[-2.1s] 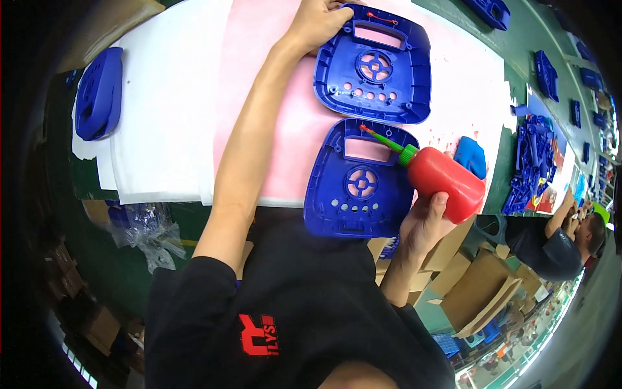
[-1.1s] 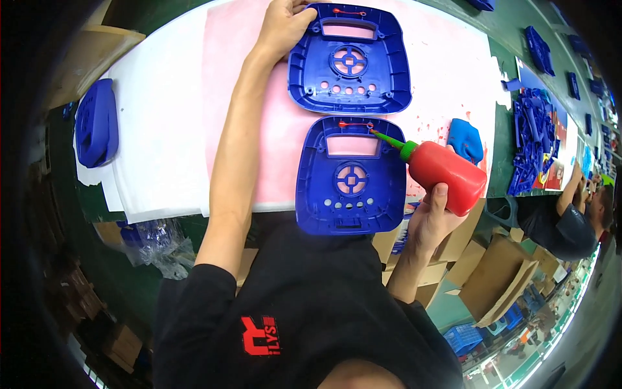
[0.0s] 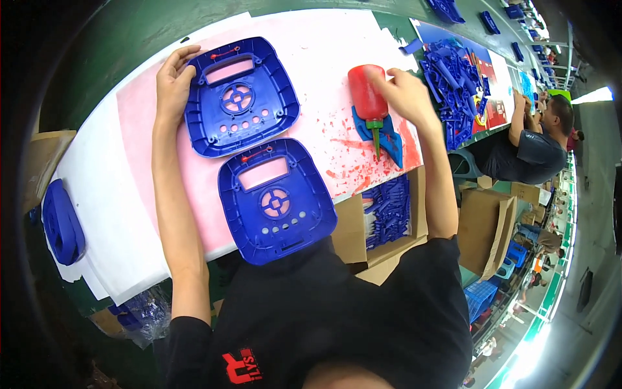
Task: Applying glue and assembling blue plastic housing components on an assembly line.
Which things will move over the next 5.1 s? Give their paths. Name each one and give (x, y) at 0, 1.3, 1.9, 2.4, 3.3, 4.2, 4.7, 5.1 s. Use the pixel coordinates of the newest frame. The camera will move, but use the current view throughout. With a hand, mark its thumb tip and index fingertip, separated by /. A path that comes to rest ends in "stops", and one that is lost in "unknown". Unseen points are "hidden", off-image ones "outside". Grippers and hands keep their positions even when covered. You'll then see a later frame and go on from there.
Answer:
red glue bottle with green nozzle: (368, 95) (341, 97) stops
blue plastic housing shell: (239, 98) (260, 93) stops
small blue handle cover: (412, 46) outside (218, 52) (215, 55) (215, 55) (217, 53) (218, 55) (228, 54)
left hand: (192, 69)/(200, 47) (205, 63)/(209, 46) (206, 60)/(212, 43) (213, 56)/(214, 44) (213, 57)/(215, 45) (213, 55)/(215, 42) (213, 58)/(217, 45) (212, 63)/(207, 44)
right hand: (368, 74)/(389, 80) outside/(298, 1) (235, 53)/(225, 40) (236, 55)/(224, 41) (231, 54)/(221, 39) (231, 57)/(220, 42) (231, 57)/(219, 42) (238, 7)/outside

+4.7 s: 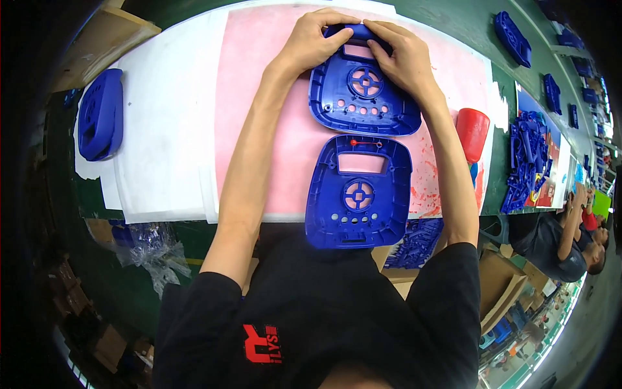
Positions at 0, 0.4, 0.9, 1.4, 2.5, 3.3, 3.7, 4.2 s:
blue plastic housing shell: (364, 83) (363, 84) (367, 83) outside outside hidden hidden hidden
blue plastic housing shell: (359, 194) (359, 194) (359, 194) (359, 194) (359, 194) (371, 134) (371, 134) (472, 24)
small blue handle cover: (359, 32) (368, 37) (371, 36) hidden hidden hidden hidden hidden
small blue handle cover: hidden hidden hidden hidden (511, 148) (368, 71) (356, 80) (363, 81)
left hand: (351, 31)/(359, 22) (348, 35)/(347, 15) (338, 24)/(341, 7) outside (337, 70)/(362, 45) (344, 53)/(361, 41) (340, 86)/(360, 65) (332, 34)/(349, 19)
right hand: (370, 41)/(364, 21) (411, 4)/outside (398, 5)/(406, 6) (435, 20)/(425, 25) (509, 152)/(512, 150) (382, 84)/(379, 62) (375, 89)/(368, 70) (374, 85)/(381, 36)

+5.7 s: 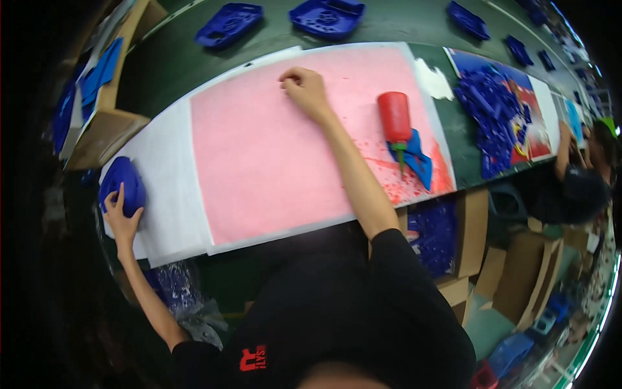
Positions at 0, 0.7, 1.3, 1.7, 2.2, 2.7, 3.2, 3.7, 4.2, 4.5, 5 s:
red glue bottle with green nozzle: (395, 119) (395, 119) (395, 119) (395, 119) (394, 120) (414, 107) outside (289, 26) (286, 28) stops
blue plastic housing shell: (122, 187) (276, 96) (253, 96) (259, 100) (283, 103) stops
blue plastic housing shell: hidden (299, 176) (299, 176) (296, 182) (304, 191) stops
left hand: (136, 211)/(121, 183) (257, 77)/(263, 39) (227, 85)/(220, 72) (222, 87)/(203, 68) (249, 86)/(247, 65) (253, 89)/(256, 69) stops
right hand: (287, 81)/(282, 80) (314, 63)/(303, 62) (288, 80)/(288, 68) (310, 130)/(320, 119) (394, 114)/(414, 113) (406, 106)/(423, 116) outside (279, 27)/(294, 14) (275, 26)/(291, 5) stops

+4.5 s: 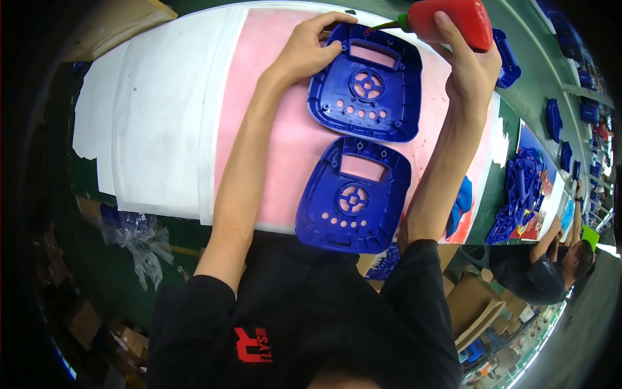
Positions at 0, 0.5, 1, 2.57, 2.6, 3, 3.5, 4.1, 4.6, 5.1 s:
red glue bottle with green nozzle: (447, 22) (444, 23) (463, 32) (537, 74) (540, 76) (587, 148) (447, 213) (432, 205) (431, 205) (447, 216)
right hand: (442, 12)/(459, 7) (441, 12)/(458, 5) (458, 23)/(475, 12) (552, 89)/(543, 66) (560, 101)/(549, 71) (599, 181)/(593, 133) (450, 221)/(475, 192) (430, 207)/(455, 183) (428, 206)/(454, 182) (445, 213)/(470, 195)

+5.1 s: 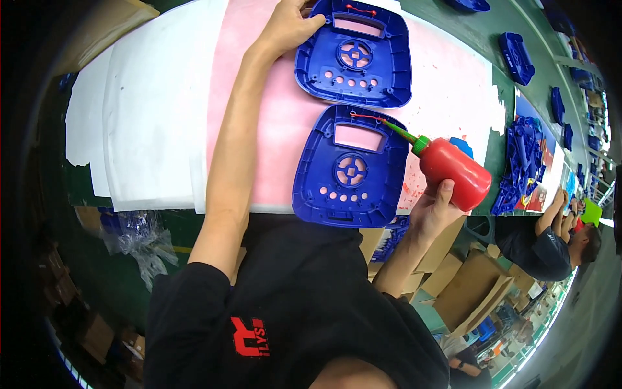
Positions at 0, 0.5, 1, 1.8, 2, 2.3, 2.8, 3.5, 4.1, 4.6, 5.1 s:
red glue bottle with green nozzle: (452, 172) (445, 169) (484, 161) (476, 142) stops
blue plastic housing shell: (354, 53) (356, 54) (349, 55) (360, 55) (350, 55) (354, 55) (352, 55) (351, 54) (352, 56) (354, 53) (360, 37)
small blue handle cover: hidden hidden hidden hidden hidden hidden (396, 6) (347, 8) (346, 9) (362, 14) (386, 3)
left hand: (325, 16)/outside (330, 18)/outside (313, 16)/outside (333, 18)/outside (324, 20)/outside (330, 18)/outside (326, 18)/outside (328, 17)/outside (326, 17)/outside (325, 19)/outside outside
right hand: (448, 178)/(472, 160) (437, 172)/(462, 163) (484, 148)/(481, 145) (522, 159)/(528, 151) (532, 138)/(539, 138) (532, 141)/(535, 148) (401, 17)/outside (365, 17)/(358, 2) (368, 20)/(354, 3) outside (391, 19)/(398, 2)

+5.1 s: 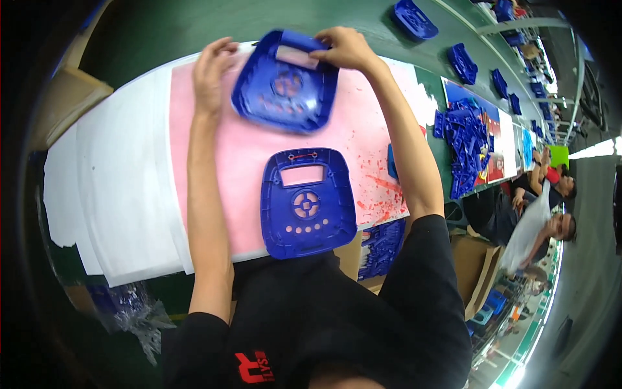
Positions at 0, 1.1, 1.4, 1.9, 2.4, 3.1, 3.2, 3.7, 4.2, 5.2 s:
blue plastic housing shell: (287, 83) (324, 17) (324, 17) (324, 17) (324, 17) (324, 17) (324, 17) (324, 17) (324, 17) hidden
blue plastic housing shell: (306, 203) (306, 203) (306, 203) (306, 203) (307, 168) (304, 169) (304, 169) (268, 111) (350, 13) (350, 13)
small blue handle cover: hidden hidden (436, 115) (347, 86) (297, 119) (291, 121) (291, 121) (282, 79) hidden hidden
left hand: (222, 50)/(229, 39) (234, 61)/(243, 57) (238, 66)/(246, 61) (243, 62)/(250, 58) unknown
right hand: (311, 56)/(314, 37) (442, 117)/(445, 118) (436, 123)/(442, 123) (360, 97)/(348, 87) (313, 125)/(307, 109) (294, 124)/(298, 78) (314, 113)/(311, 79) (292, 82)/(299, 77) (273, 79)/(269, 83) (260, 131)/(275, 116)

